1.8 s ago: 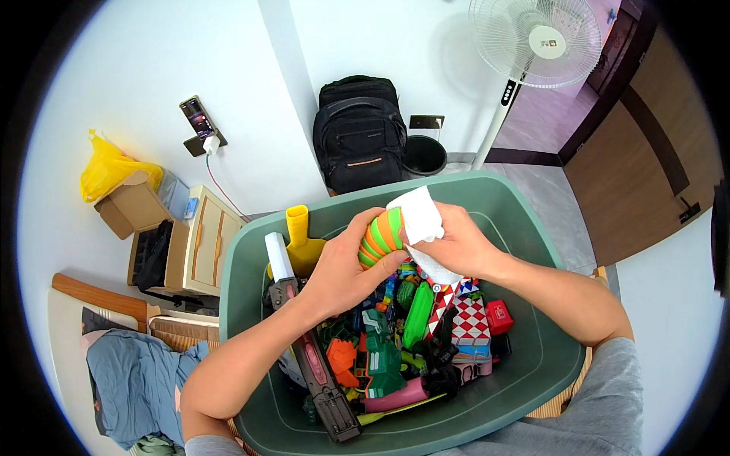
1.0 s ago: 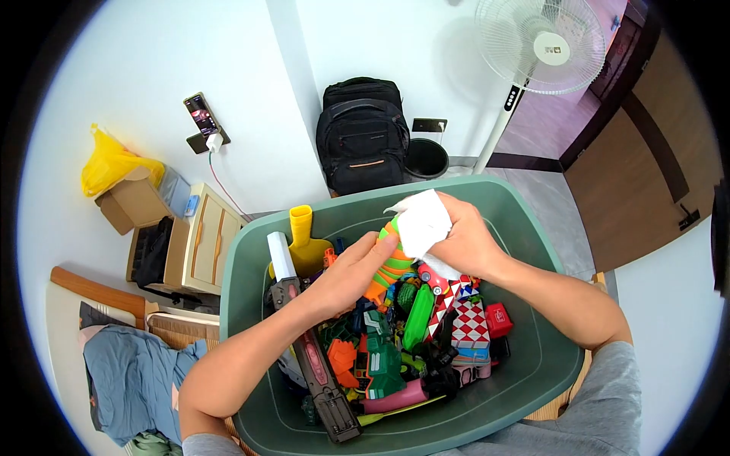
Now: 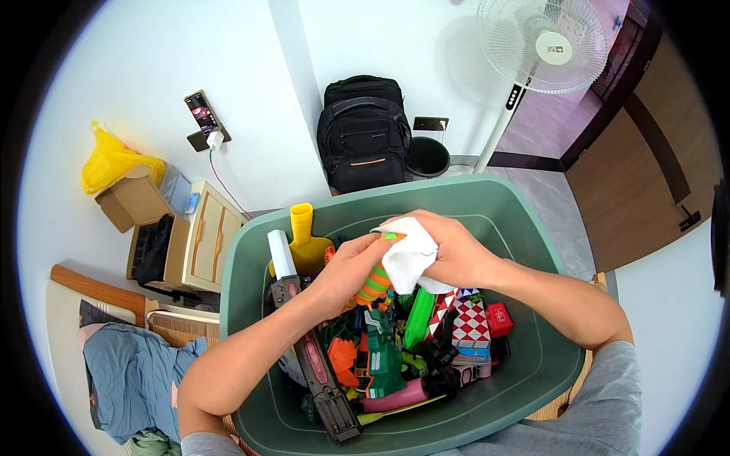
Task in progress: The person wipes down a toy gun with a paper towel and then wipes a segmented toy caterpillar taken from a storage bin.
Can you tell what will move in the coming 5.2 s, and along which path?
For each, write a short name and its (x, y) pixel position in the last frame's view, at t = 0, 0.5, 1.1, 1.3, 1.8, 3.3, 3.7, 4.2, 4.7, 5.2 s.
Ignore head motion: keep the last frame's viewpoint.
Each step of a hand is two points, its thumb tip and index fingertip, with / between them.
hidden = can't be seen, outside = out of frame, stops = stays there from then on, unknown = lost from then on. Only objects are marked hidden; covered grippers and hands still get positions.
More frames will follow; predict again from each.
green and orange segmented toy caterpillar: (376, 276) (376, 270) (374, 271) (376, 273) (389, 271) (381, 256) (387, 266) (382, 261) (383, 265) (392, 271)
white paper towel: (409, 253) (412, 232) (413, 232) (415, 225) (426, 212) (434, 205) (437, 208) (432, 209) stops
left hand: (392, 237)/(404, 246) (389, 229)/(398, 253) (384, 220)/(401, 249) (388, 226)/(401, 251) (407, 249)/(409, 263) (388, 224)/(401, 238) (400, 239)/(406, 245) (394, 228)/(400, 229) (392, 226)/(404, 228) (402, 244)/(413, 246)
right hand: (405, 263)/(387, 229) (410, 257)/(397, 223) (413, 247)/(400, 223) (413, 238)/(402, 229) (423, 204)/(411, 220) (433, 195)/(412, 210) (422, 216)/(416, 208) (416, 220)/(410, 209) (417, 221)/(411, 209) (419, 225)/(410, 214)

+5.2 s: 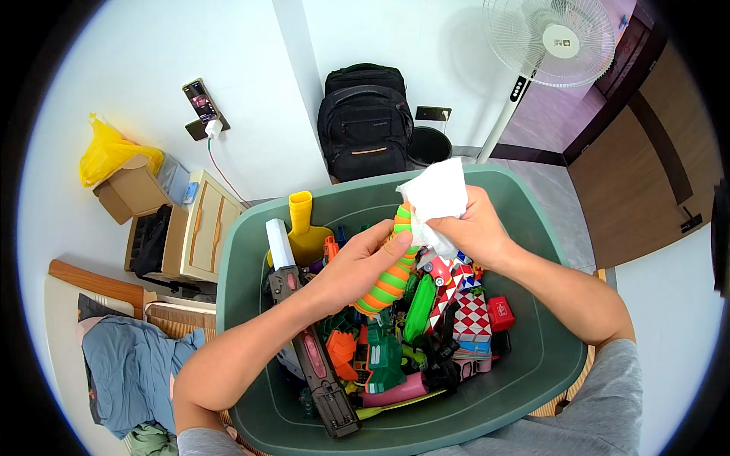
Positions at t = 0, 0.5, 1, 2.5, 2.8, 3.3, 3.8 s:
green and orange segmented toy caterpillar: (394, 262) (380, 257) (389, 263) (383, 272) (384, 273) (383, 263) (380, 252)
white paper towel: (435, 201) (426, 205) (442, 205) (409, 221) (412, 220) (427, 212) (447, 258)
left hand: (405, 234)/(416, 237) (391, 213)/(400, 230) (402, 230)/(408, 241) (407, 241)/(408, 239) (408, 243)/(408, 239) (404, 238)/(405, 238) (398, 227)/(398, 222)
right hand: (423, 216)/(413, 203) (419, 217)/(412, 208) (425, 216)/(420, 201) (410, 218)/(402, 218) (414, 215)/(404, 215) (430, 204)/(416, 193) (424, 219)/(403, 209)

